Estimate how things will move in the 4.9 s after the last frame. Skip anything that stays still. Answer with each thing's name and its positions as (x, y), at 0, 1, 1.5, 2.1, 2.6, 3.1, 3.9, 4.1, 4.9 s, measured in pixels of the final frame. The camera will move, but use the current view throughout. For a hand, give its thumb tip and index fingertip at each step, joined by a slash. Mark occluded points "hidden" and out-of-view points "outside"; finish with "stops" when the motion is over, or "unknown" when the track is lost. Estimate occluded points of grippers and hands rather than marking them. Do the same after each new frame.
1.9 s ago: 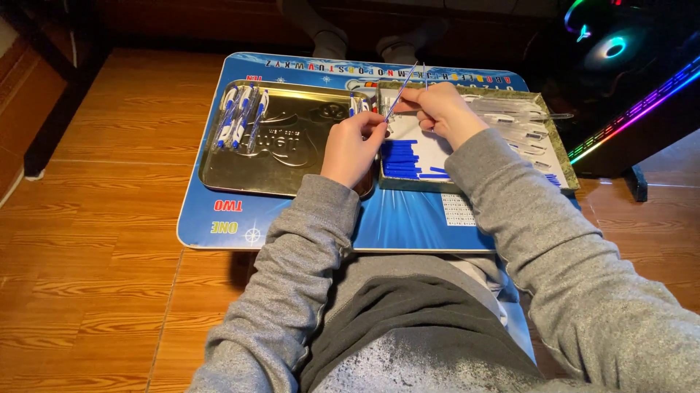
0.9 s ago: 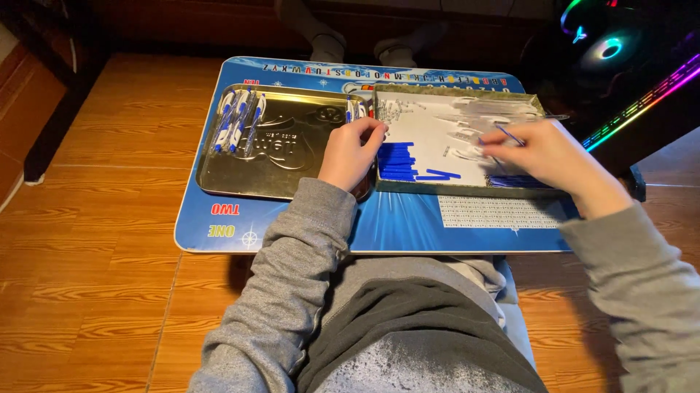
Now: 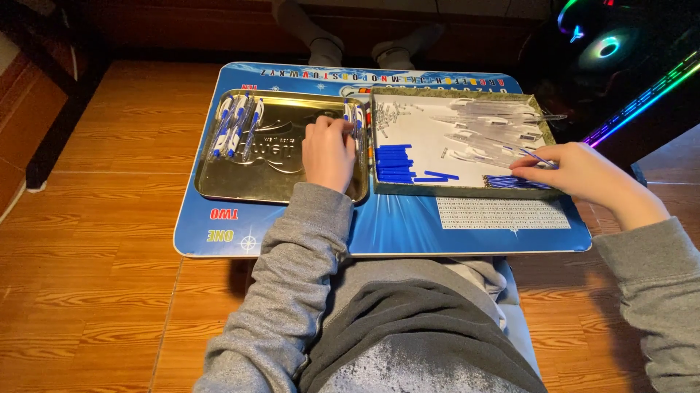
thin blue ink refill: (536, 157) (504, 106) hidden hidden hidden (512, 15) (424, 153) (424, 149) (442, 123)
clear pen with white clip: (349, 118) (461, 129) (371, 121) (367, 136) (374, 134) (374, 141) (378, 134) (381, 137) (386, 159)
left hand: (351, 136)/(352, 130) (425, 157)/(438, 127) (372, 116)/(382, 112) (356, 111)/(389, 115) (377, 123)/(384, 119) (367, 119)/(387, 119) (369, 124)/(369, 121) (371, 128)/(370, 125) (400, 145)/(400, 141)
right hand: (515, 173)/(512, 177) (476, 105)/(454, 107) (442, 114)/(427, 118) (461, 104)/(447, 106) (506, 12)/(468, 21) outside (399, 135)/(381, 132) (403, 132)/(384, 131) (407, 124)/(397, 125)

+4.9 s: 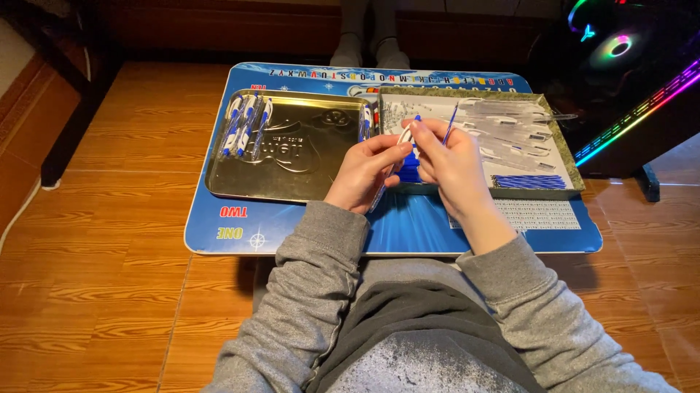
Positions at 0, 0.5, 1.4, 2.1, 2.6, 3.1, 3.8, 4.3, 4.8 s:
thin blue ink refill: (451, 123) (498, 103) (429, 138) (402, 187) (401, 196) (482, 127) (621, 21) (543, 102) (527, 118)
clear pen with white clip: (395, 159) (403, 166) (383, 153) (351, 157) (358, 166) (422, 136) (519, 33) (520, 100) (509, 128)
blue pen plunger: (417, 120) (444, 106) (407, 148) hidden hidden hidden hidden hidden hidden
thin blue ink refill: hidden hidden hidden hidden hidden (390, 137) (403, 114) (379, 101) (378, 98)
left hand: (409, 145)/(408, 142) (415, 152)/(420, 150) (378, 127)/(385, 114) (317, 113)/(350, 117) (335, 114)/(352, 115) (367, 124)/(378, 129) (390, 133)/(401, 133) (370, 126)/(383, 127) (370, 127)/(382, 125)
right hand: (416, 125)/(405, 125) (457, 91)/(449, 95) (409, 155)/(406, 151) (388, 196)/(377, 192) (382, 202)/(367, 197) (430, 144)/(408, 119) outside/(561, 32) (516, 99)/(513, 85) (506, 133)/(508, 125)

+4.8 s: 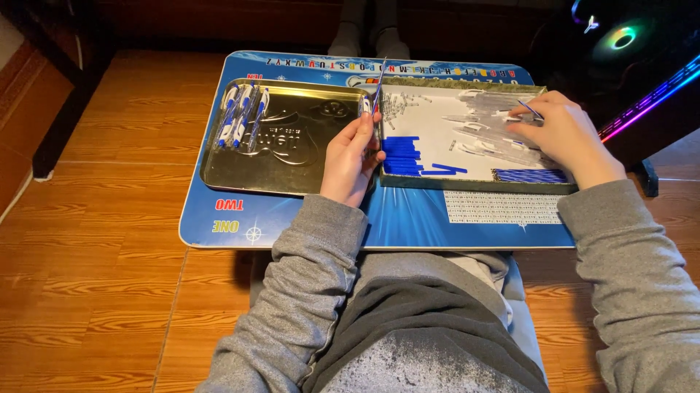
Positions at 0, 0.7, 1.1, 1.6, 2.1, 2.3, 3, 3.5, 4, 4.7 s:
thin blue ink refill: (530, 109) (457, 86) (438, 87) (420, 74) (481, 137) (507, 156) (537, 144) (521, 129) (526, 144) (508, 154)
thin blue ink refill: (378, 87) (412, 110) (416, 111) (400, 112) (468, 148) (502, 167) (519, 172) hidden hidden hidden
left hand: (369, 118)/(382, 116) (402, 132)/(402, 130) (406, 136)/(407, 136) (396, 132)/(398, 132) (396, 136)/(398, 135) (395, 138)/(399, 137) (392, 139)/(398, 136) (374, 139)/(377, 132) (365, 152)/(355, 144) (356, 90)/(357, 84)
right hand: (508, 125)/(510, 116) (417, 86)/(412, 86) (403, 95)/(411, 107) (391, 95)/(387, 103) (454, 149)/(448, 141) (491, 170)/(488, 167) (516, 154)/(518, 157) (499, 138)/(481, 146) (500, 154)/(482, 162) (492, 144)/(473, 158)

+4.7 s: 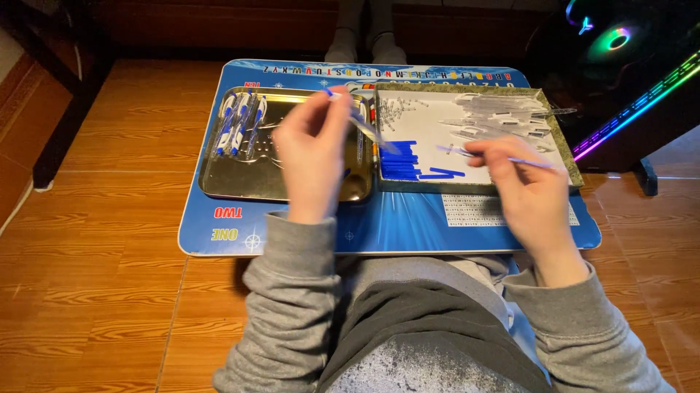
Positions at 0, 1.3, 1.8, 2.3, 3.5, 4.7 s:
thin blue ink refill: (503, 158) (475, 143) (521, 125) (612, 108) (469, 164) hidden
clear pen with white clip: (362, 124) (428, 149) (442, 145) (449, 160) (412, 147) (509, 75)
blue pen plunger: hidden hidden (458, 123) (527, 103) hidden hidden
left hand: (351, 98)/(352, 92) (438, 142)/(429, 124) (451, 158)/(441, 142) (444, 162)/(457, 172) (403, 141)/(397, 125) (422, 165)/(435, 160)
right hand: (486, 149)/(469, 163) (472, 134)/(446, 135) (483, 132)/(463, 109) (539, 93)/(523, 94) (430, 177)/(413, 169) (505, 78)/(510, 76)

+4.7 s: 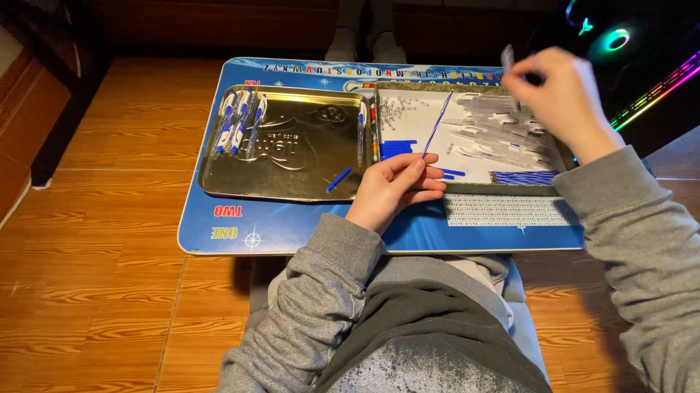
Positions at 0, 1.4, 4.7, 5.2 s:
left hand: (424, 164)/(437, 159) (437, 176)/(442, 178) (428, 178)/(438, 175) (340, 142)/(331, 132)
right hand: (507, 77)/(512, 75) (441, 75)/(439, 86) unknown

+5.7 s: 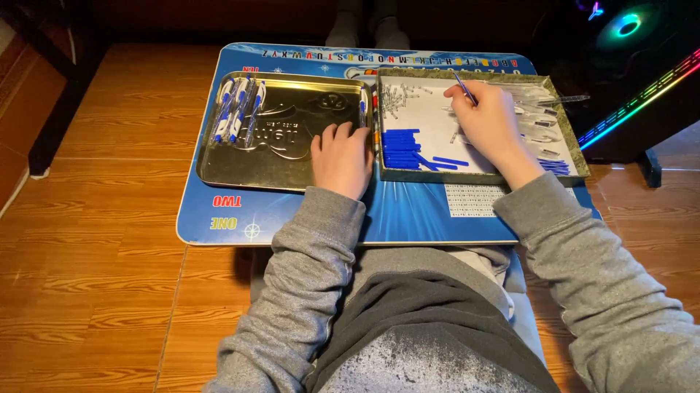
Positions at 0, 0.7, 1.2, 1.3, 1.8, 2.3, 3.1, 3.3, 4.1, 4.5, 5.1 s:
thin blue ink refill: (466, 91) (461, 71) (449, 99) (452, 109) (451, 118) (456, 115) (495, 109) (568, 74) (499, 121) (471, 139) (557, 43)
clear pen with white clip: (364, 111) (379, 98) (422, 125) (401, 120) (395, 127) (398, 120) (429, 135) (450, 136) (409, 139) (401, 130) (474, 59)
blue pen plunger: hidden hidden hidden hidden hidden hidden (452, 103) (487, 90) hidden hidden hidden
left hand: (366, 150)/(364, 130) (354, 132)/(363, 120) (415, 125)/(429, 146) (401, 109)/(414, 146) (391, 113)/(390, 107) (399, 111)/(387, 98) (436, 143)/(428, 125) (442, 145)/(446, 140) (406, 123)/(408, 112) (386, 118)/(362, 87) (416, 143)/(420, 136)
right hand: (455, 97)/(447, 98) (450, 85)/(430, 96) (424, 110)/(413, 116) (435, 106)/(420, 112) (442, 108)/(420, 112) (442, 107)/(416, 111) (443, 101)/(430, 101) (509, 58)/(484, 68) (415, 143)/(407, 138) (433, 146)/(417, 118) (485, 42)/(485, 45)

